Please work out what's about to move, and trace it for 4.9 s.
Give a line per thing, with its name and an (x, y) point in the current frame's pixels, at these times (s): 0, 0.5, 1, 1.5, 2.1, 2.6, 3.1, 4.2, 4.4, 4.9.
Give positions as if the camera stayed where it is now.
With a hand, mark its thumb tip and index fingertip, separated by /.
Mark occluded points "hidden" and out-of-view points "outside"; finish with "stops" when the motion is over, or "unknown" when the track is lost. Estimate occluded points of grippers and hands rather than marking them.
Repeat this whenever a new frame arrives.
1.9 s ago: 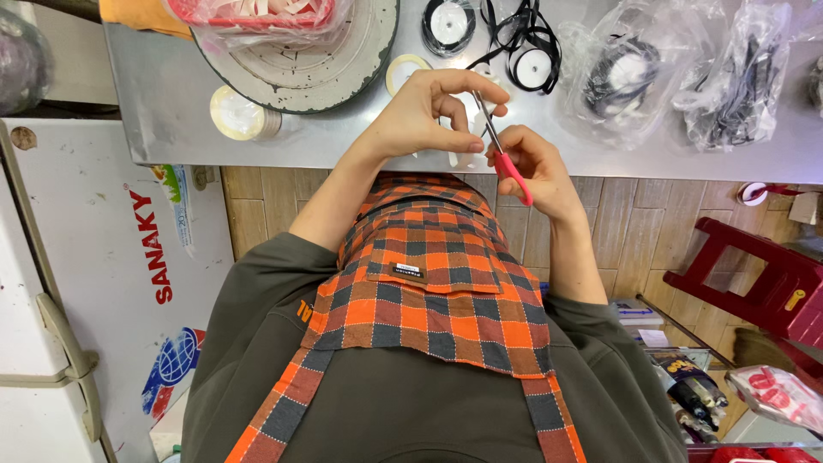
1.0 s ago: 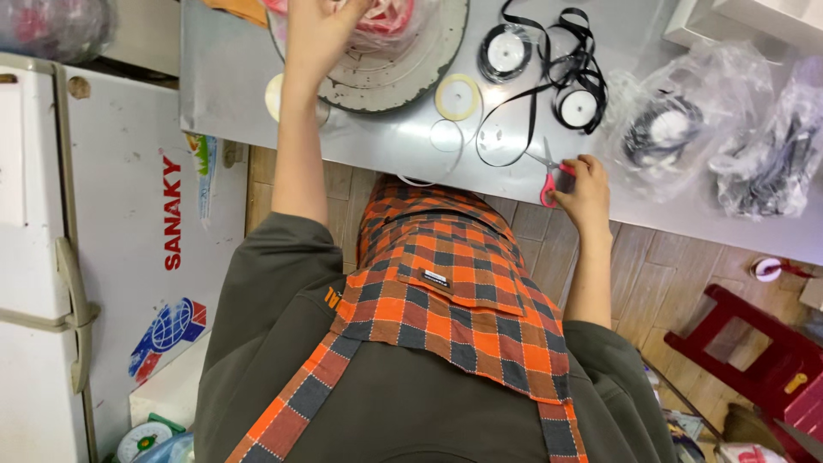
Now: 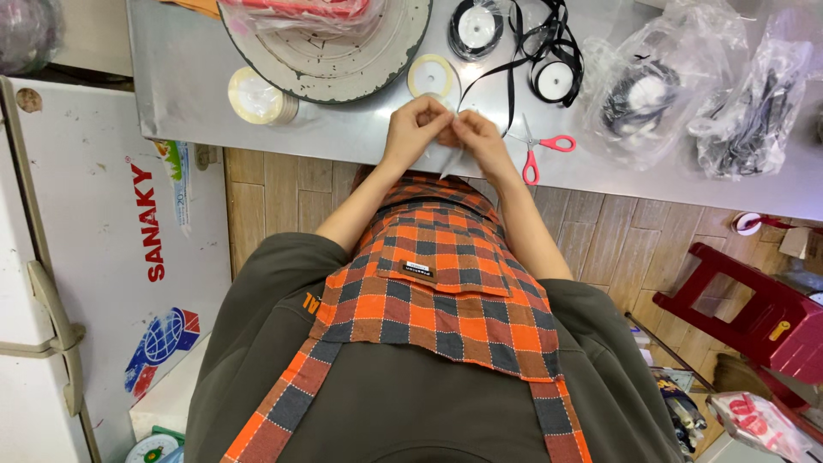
cream ribbon bow: (455, 126) (538, 98) (598, 118) (550, 115) (550, 100) (545, 109) (547, 106) (538, 123) (559, 124) (552, 117)
left hand: (453, 114)/(447, 116) (506, 74)/(482, 96) (526, 121)/(509, 131) (514, 120)/(509, 123) (527, 108)/(538, 99) (546, 112)/(557, 98) (535, 124)/(557, 95) (540, 108)/(543, 55) (546, 126)/(545, 76) (532, 104)/(537, 93)
right hand: (456, 119)/(446, 126) (586, 112)/(572, 128) (713, 125)/(655, 141) (614, 104)/(597, 109) (567, 111)/(564, 94) (559, 92)/(548, 98) (552, 107)/(541, 102) (551, 131)/(557, 117) (563, 120)/(587, 120) (573, 131)/(592, 128)

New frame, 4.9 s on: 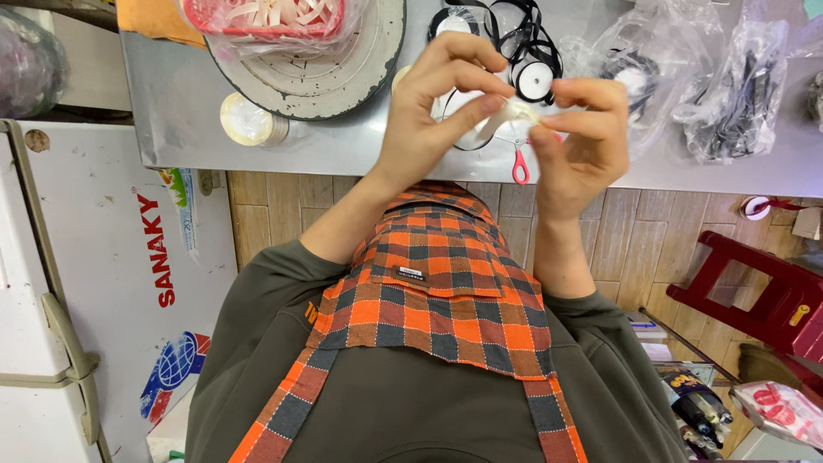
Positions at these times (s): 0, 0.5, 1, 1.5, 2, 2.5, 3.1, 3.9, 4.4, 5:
cream ribbon bow: (517, 112) (516, 107) (506, 103) (523, 106) (519, 101) (512, 110) (513, 106) (521, 118) (523, 125) (536, 113)
left hand: (495, 101)/(498, 91) (520, 122)/(498, 49) (515, 125)/(495, 63) (480, 96)/(493, 70) (497, 91)/(496, 69) (505, 89)/(504, 77) (499, 79)/(494, 71) (503, 98)/(504, 90) (505, 107)/(501, 103) (512, 133)/(511, 76)
right hand: (537, 123)/(558, 120) (562, 116)/(579, 113) (521, 133)/(522, 103) (536, 106)/(546, 101) (533, 106)/(559, 103) (520, 113)/(553, 101) (530, 118)/(568, 112) (550, 103)/(550, 91) (574, 105)/(556, 97) (601, 96)/(590, 75)

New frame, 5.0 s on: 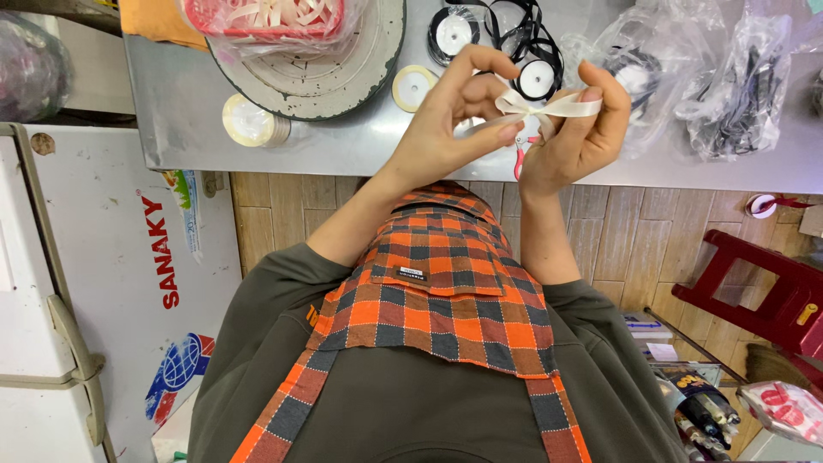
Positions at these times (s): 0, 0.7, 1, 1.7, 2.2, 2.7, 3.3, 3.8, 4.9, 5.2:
cream ribbon bow: (532, 111) (538, 112) (541, 113) (512, 107) (511, 107) (510, 108) (513, 108) (523, 96) (506, 105) (508, 101)
left hand: (508, 131)/(506, 74) (498, 121)/(477, 75) (498, 129)/(490, 94) (494, 106)/(512, 77) (494, 101)/(500, 87) (495, 97)/(491, 85) (499, 82)/(490, 76) (497, 94)/(477, 70) (490, 94)/(496, 75) (489, 86)/(481, 82)
right hand: (597, 93)/(587, 73) (588, 93)/(592, 88) (585, 86)/(604, 93) (530, 90)/(548, 98) (522, 100)/(543, 112) (525, 96)/(543, 107) (525, 97)/(542, 106) (557, 96)/(574, 107) (515, 96)/(538, 109) (522, 86)/(547, 98)

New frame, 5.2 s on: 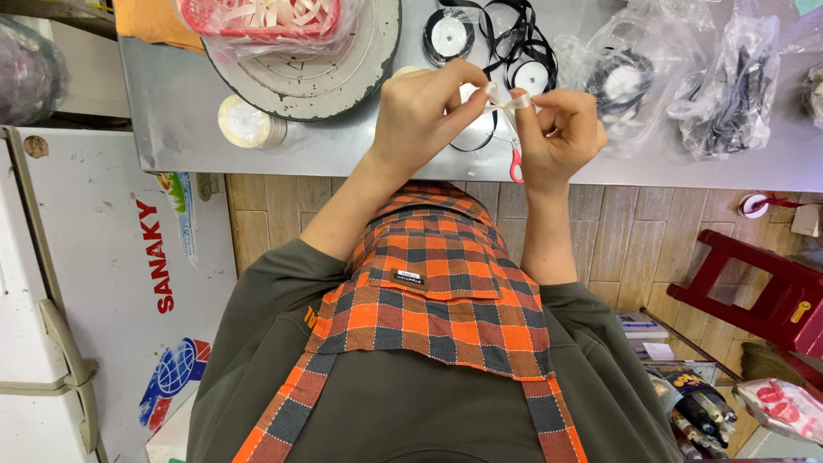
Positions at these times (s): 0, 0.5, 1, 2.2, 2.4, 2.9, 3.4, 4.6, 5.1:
cream ribbon bow: (503, 104) (497, 95) (494, 101) (511, 88) (500, 75) (493, 63) (502, 69) hidden hidden
cream ribbon bow: hidden hidden hidden hidden hidden hidden hidden (384, 125) (460, 114)
left hand: (484, 89)/(476, 85) (476, 87)/(463, 88) (472, 86)/(468, 63) (488, 122)/(485, 108) (481, 106)/(490, 98) (479, 116)/(492, 72) (479, 129)/(500, 77) (348, 65)/(325, 28) (456, 97)/(458, 51)
right hand: (517, 89)/(541, 101) (517, 88)/(534, 124) (512, 130)/(534, 90) (533, 129)/(545, 109) (524, 170)/(539, 145) (519, 181)/(535, 155) (507, 205)/(496, 160) (515, 169)/(536, 137) (467, 124)/(471, 109)

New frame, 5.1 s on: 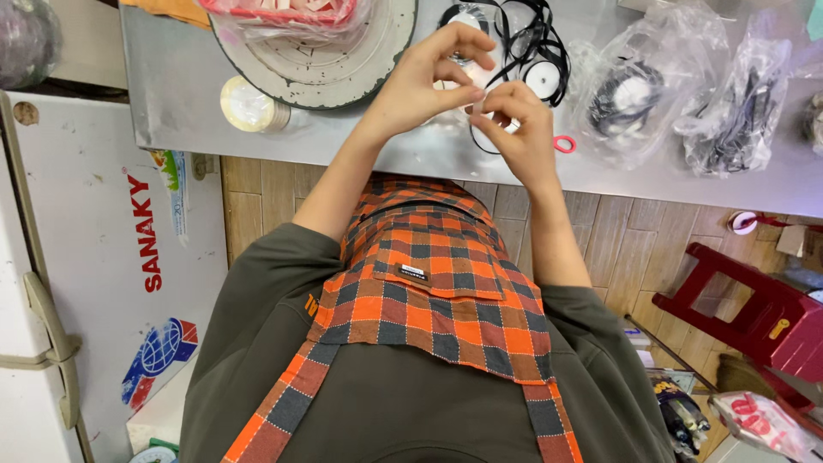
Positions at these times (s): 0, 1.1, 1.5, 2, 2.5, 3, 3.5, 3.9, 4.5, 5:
cream ribbon bow: (477, 108) (561, 92) (538, 75) (538, 90) (532, 111) (523, 112) (518, 123) (549, 125) (528, 97) (543, 108)
left hand: (476, 91)/(483, 44) (500, 87)/(491, 100) (517, 84)/(524, 79) (518, 96)/(531, 79) (517, 126)/(540, 100) (511, 128)/(532, 107) (519, 112)/(508, 75) (536, 137)/(532, 104) (499, 79)/(499, 69) (528, 133)/(521, 58)
right hand: (483, 120)/(488, 104) (620, 89)/(594, 100) (555, 95)/(556, 81) (555, 103)/(549, 91) (532, 106)/(528, 104) (524, 119)/(518, 112) (542, 131)/(532, 129) (551, 120)/(572, 128) (581, 130)/(587, 124) (600, 127)/(613, 94)

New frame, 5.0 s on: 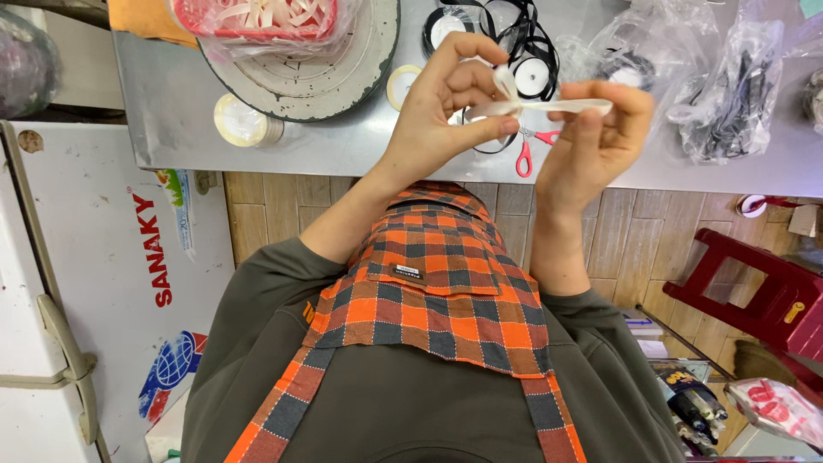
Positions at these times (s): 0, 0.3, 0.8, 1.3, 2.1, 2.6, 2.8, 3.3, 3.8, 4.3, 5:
cream ribbon bow: (525, 105) (512, 110) (506, 110) (504, 115) (489, 100) (504, 107) (506, 110) (525, 129) (527, 116) (544, 128) (548, 102)
left hand: (513, 131)/(500, 58) (507, 124)/(496, 59) (495, 114)/(498, 73) (487, 93)/(491, 77) (480, 80)/(483, 68) (490, 81)/(488, 74) (492, 84)/(491, 74) (514, 117)/(521, 99) (506, 103)/(495, 86) (507, 140)/(501, 80) (486, 115)/(490, 88)
right hand: (582, 121)/(594, 87) (508, 122)/(514, 100) (512, 116)/(516, 110) (501, 115)/(516, 120) (514, 130)/(518, 121) (544, 122)/(540, 105) (535, 119)/(538, 111) (553, 100)/(543, 98) (595, 107)/(593, 82) (605, 87)/(617, 75) (584, 75)/(604, 78)

